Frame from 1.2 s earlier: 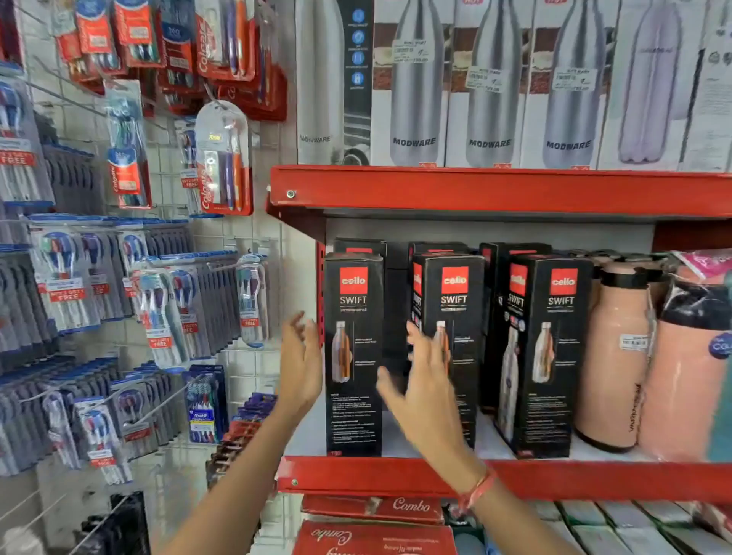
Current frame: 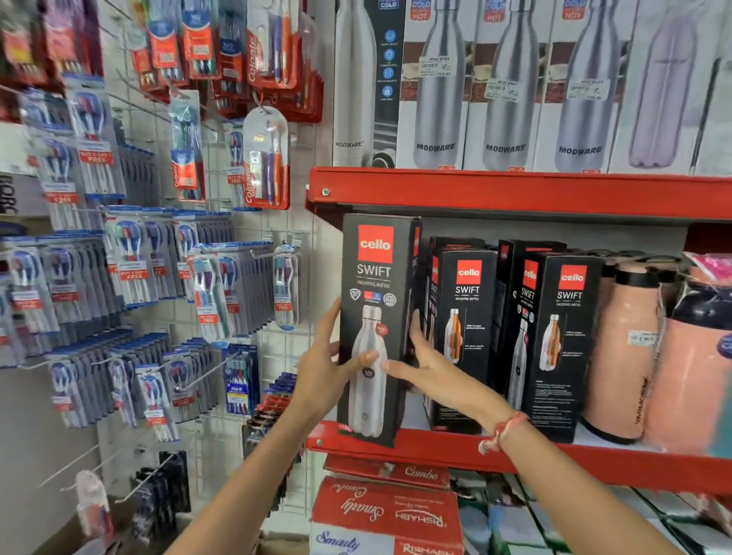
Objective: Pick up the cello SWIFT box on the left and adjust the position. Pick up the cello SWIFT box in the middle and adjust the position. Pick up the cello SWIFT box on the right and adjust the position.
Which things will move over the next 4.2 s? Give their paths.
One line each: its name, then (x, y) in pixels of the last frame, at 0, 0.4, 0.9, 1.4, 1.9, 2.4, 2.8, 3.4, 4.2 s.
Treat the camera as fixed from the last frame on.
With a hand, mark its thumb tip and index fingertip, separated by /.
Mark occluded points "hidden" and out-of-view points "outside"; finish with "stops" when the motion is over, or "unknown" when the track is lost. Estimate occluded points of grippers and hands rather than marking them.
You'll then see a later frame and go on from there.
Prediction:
black cello SWIFT bottle box: (462, 340) (462, 340) (462, 340) (462, 340) (480, 331) (482, 332) (474, 329) (465, 340) (470, 340)
black cello SWIFT bottle box: (556, 347) (556, 347) (556, 347) (556, 347) (556, 347) (556, 347) (556, 347) (556, 347) (579, 330)
left hand: (376, 354)/(342, 297) (368, 346)/(345, 293) (369, 361)/(345, 314) (372, 354)/(349, 324) (472, 373)/(425, 302) (487, 375)/(456, 314) (468, 357)/(449, 301) (457, 371)/(435, 318) (568, 361)/(534, 314)
right hand: (379, 361)/(413, 308) (381, 350)/(401, 305) (383, 364)/(399, 321) (428, 373)/(495, 346) (467, 380)/(529, 324) (508, 379)/(522, 314) (481, 359)/(503, 306) (493, 356)/(512, 320) (573, 374)/(630, 317)

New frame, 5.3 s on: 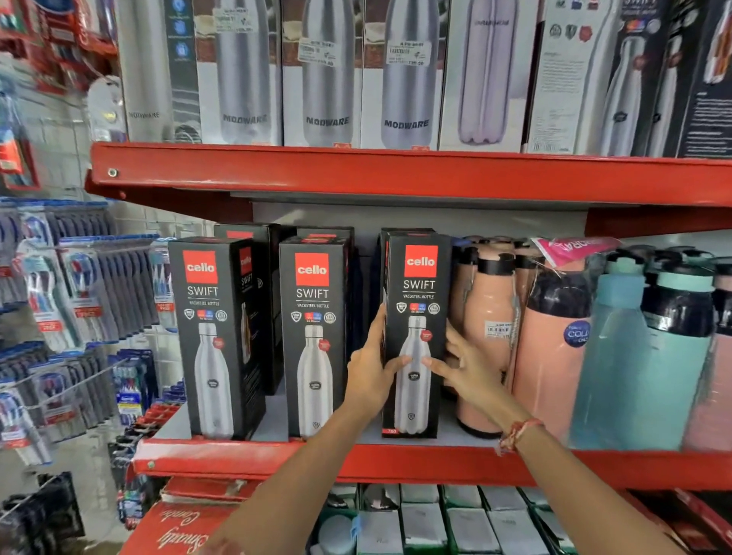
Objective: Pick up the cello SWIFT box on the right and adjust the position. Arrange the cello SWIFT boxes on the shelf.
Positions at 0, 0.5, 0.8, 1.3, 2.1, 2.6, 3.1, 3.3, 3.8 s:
black cello SWIFT bottle box: (415, 335) (418, 340) (414, 341) (414, 341) (414, 341) (414, 341) (416, 343) (414, 343) (410, 349)
left hand: (407, 359)/(383, 303) (343, 338)/(350, 319) (177, 328)/(186, 309) (145, 367)/(161, 335) (262, 371)/(276, 346) (266, 388)/(270, 358) (386, 381)/(374, 355) (380, 376)/(379, 351) (374, 379)/(363, 353)
right hand: (423, 363)/(435, 317) (395, 326)/(446, 280) (232, 325)/(246, 289) (172, 376)/(226, 330) (295, 387)/(339, 350) (294, 405)/(331, 355) (415, 391)/(449, 358) (413, 402)/(443, 359) (416, 381)/(447, 335)

